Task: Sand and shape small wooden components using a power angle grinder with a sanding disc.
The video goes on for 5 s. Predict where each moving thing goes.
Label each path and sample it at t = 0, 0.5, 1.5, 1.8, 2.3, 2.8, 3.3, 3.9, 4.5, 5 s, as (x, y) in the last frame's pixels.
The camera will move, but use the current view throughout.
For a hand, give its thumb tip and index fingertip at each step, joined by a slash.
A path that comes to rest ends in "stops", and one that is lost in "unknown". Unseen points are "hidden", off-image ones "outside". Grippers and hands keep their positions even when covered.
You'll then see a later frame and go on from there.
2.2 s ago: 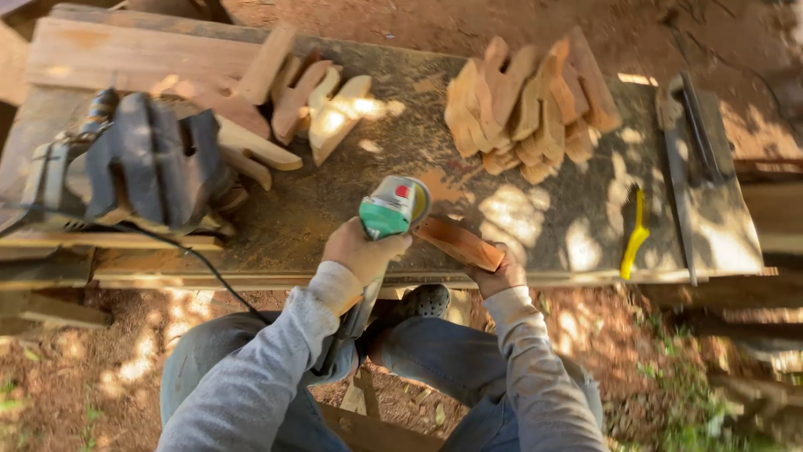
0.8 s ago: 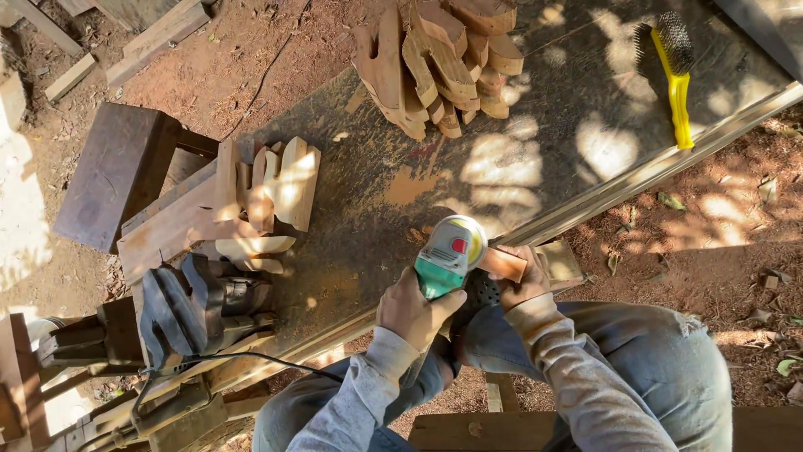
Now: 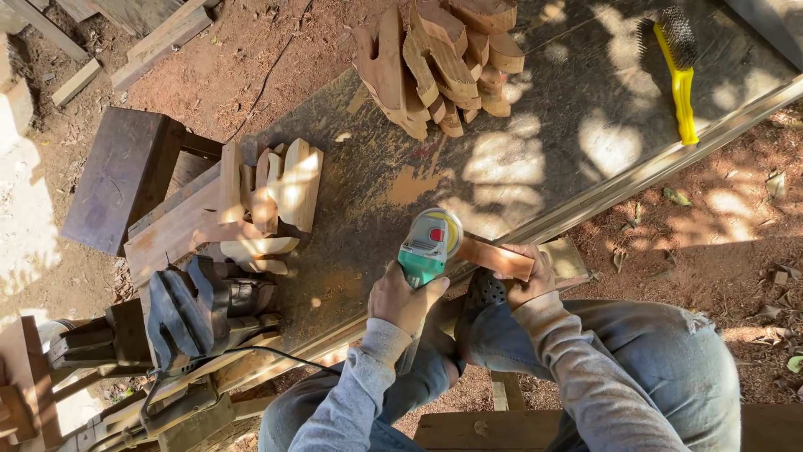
green angle grinder: (420, 264) (411, 262) (399, 260) (428, 276) (463, 287) (450, 280) (433, 274) (417, 267) (410, 264) (405, 261)
reddish notched wooden piece: (491, 256) (490, 256) (487, 255) (487, 256) (452, 240) (494, 256) stops
left hand: (452, 280)/(416, 277) (442, 278)/(411, 275) (430, 268)/(411, 267) (461, 294)/(423, 280) (488, 316)/(453, 298) (469, 310)/(428, 293) (465, 295)/(429, 285) (448, 284)/(418, 280) (446, 277)/(413, 273) (437, 277)/(412, 275)

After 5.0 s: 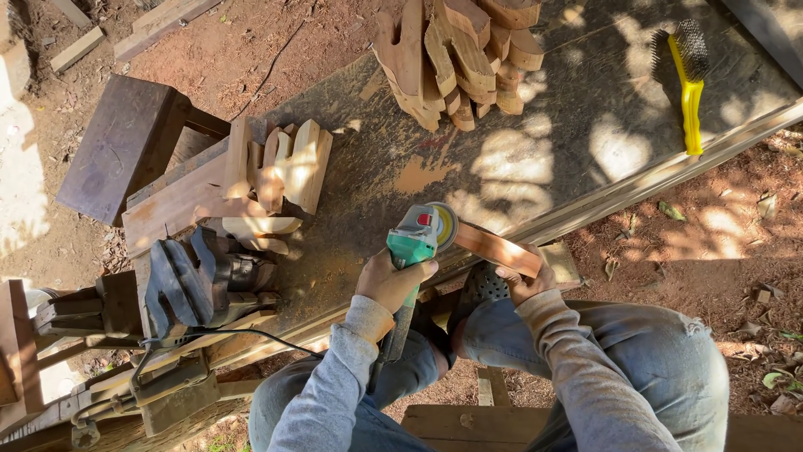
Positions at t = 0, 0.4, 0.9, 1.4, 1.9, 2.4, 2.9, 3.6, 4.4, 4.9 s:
green angle grinder: (412, 249) (403, 250) (409, 250) (443, 269) (439, 268) (426, 260) (417, 252) (431, 257) (410, 249) (423, 255)
left hand: (443, 265)/(417, 263) (429, 262)/(412, 266) (430, 263)/(416, 271) (471, 291)/(434, 276) (475, 287)/(437, 276) (457, 279)/(420, 270) (439, 270)/(405, 267) (459, 275)/(426, 267) (433, 268)/(400, 264) (456, 271)/(423, 266)

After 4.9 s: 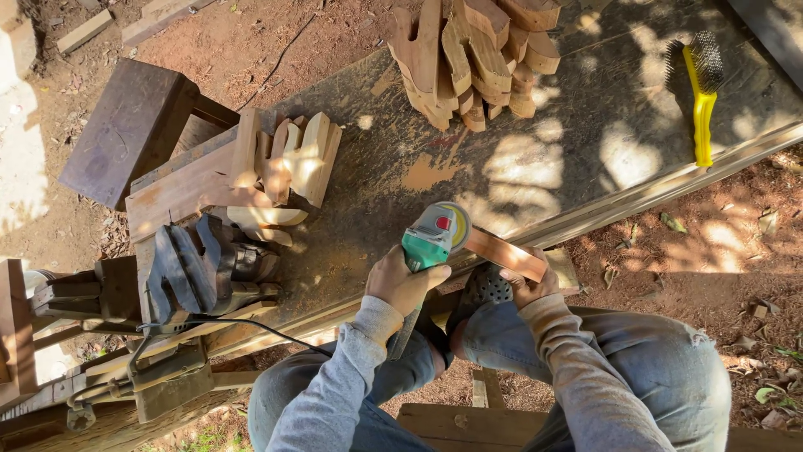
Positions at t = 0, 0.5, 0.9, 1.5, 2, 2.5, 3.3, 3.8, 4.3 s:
green angle grinder: (425, 251) (410, 248) (415, 246) (424, 249) (392, 236) (414, 248) (453, 261) (446, 255) (415, 232)
reddish notched wooden piece: (502, 252) (500, 253) (501, 254) (499, 253) (487, 242) (485, 232) (497, 241) (495, 244) (488, 235)
left hand: (459, 269)/(424, 262) (435, 261)/(418, 260) (443, 265)/(408, 259) (447, 268)/(410, 261) (426, 250)/(394, 249) (445, 264)/(414, 254) (475, 288)/(442, 275) (461, 280)/(425, 266) (444, 246)/(413, 243)
right hand: (496, 263)/(520, 256) (501, 274)/(525, 254) (498, 270)/(526, 252) (496, 265)/(515, 252) (485, 260)/(513, 242) (488, 252)/(503, 226) (488, 259)/(497, 225) (485, 258)/(494, 226) (503, 255)/(502, 228)

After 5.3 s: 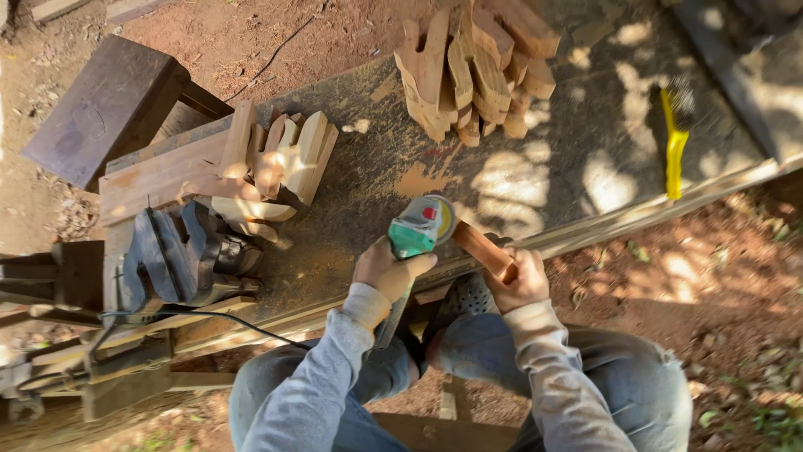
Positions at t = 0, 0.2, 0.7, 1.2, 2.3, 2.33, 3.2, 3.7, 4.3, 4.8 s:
green angle grinder: (412, 240) (383, 239) (424, 254) (443, 260) (446, 267) (444, 266) (437, 258) (428, 257) (431, 259) (450, 268)
reddish notched wooden piece: (483, 250) (513, 253) (474, 255) (490, 253) (488, 262) (488, 260) (496, 260) (494, 260) (494, 263) (500, 264)
left hand: (440, 259)/(412, 253) (414, 258)/(390, 250) (436, 279)/(406, 261) (444, 286)/(419, 264) (449, 293)/(421, 273) (448, 292)/(419, 272) (463, 276)/(444, 269) (455, 271)/(435, 267) (457, 275)/(437, 276) (472, 289)/(433, 275)
right hand: (486, 267)/(505, 253) (503, 267)/(532, 247) (465, 258)/(480, 238) (472, 254)/(485, 235) (499, 263)/(487, 248) (489, 263)/(490, 248) (490, 266)/(510, 249) (490, 270)/(511, 254) (492, 270)/(511, 254) (500, 270)/(507, 254)

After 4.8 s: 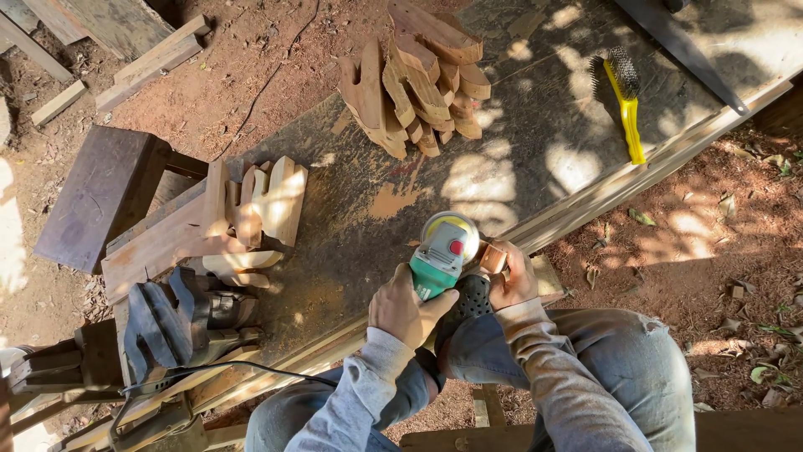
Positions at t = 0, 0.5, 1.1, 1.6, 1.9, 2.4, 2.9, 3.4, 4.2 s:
green angle grinder: (433, 271) (431, 272) (439, 270) (408, 265) (422, 269) (408, 265) (413, 265) (433, 269) (358, 248)
reddish notched wooden piece: (489, 256) (487, 255) (489, 253) (481, 252) (488, 253) (486, 252) (486, 255) (486, 255) (509, 237)
left hand: (457, 288)/(419, 281) (449, 293)/(411, 283) (457, 297)/(417, 283) (439, 276)/(411, 275) (454, 284)/(426, 277) (429, 275)/(422, 282) (429, 274)/(425, 280) (450, 293)/(413, 280) (400, 266)/(368, 258)
right hand: (491, 262)/(494, 245) (494, 264)/(494, 242) (492, 263)/(493, 240) (485, 266)/(498, 247) (483, 264)/(500, 243) (487, 262)/(502, 243) (485, 263)/(500, 245) (488, 260)/(491, 243) (493, 255)/(505, 226)

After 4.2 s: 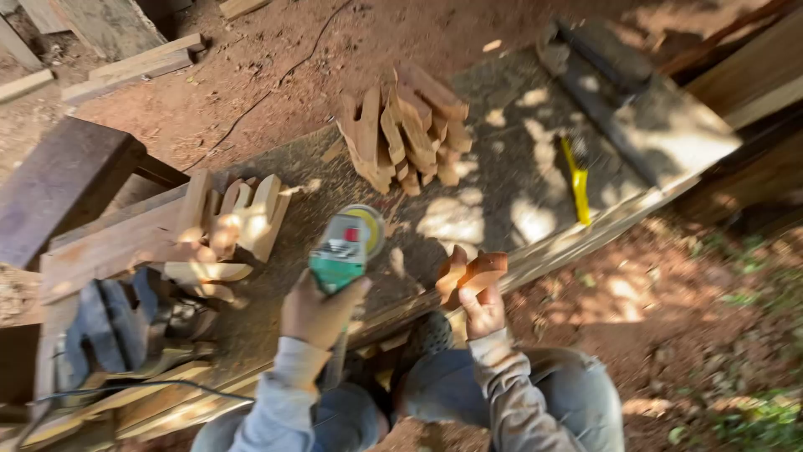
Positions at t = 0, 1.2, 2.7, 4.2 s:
green angle grinder: (336, 267) (283, 288) (312, 288) (305, 286)
reddish notched wooden piece: (470, 274) (403, 265) (418, 274) (420, 270)
left hand: (377, 288)/(343, 279) (296, 304)/(283, 304) (322, 318)/(308, 308) (319, 315)/(306, 306)
right hand: (456, 289)/(467, 264) (388, 263)/(395, 249) (405, 285)/(408, 267) (414, 284)/(409, 264)

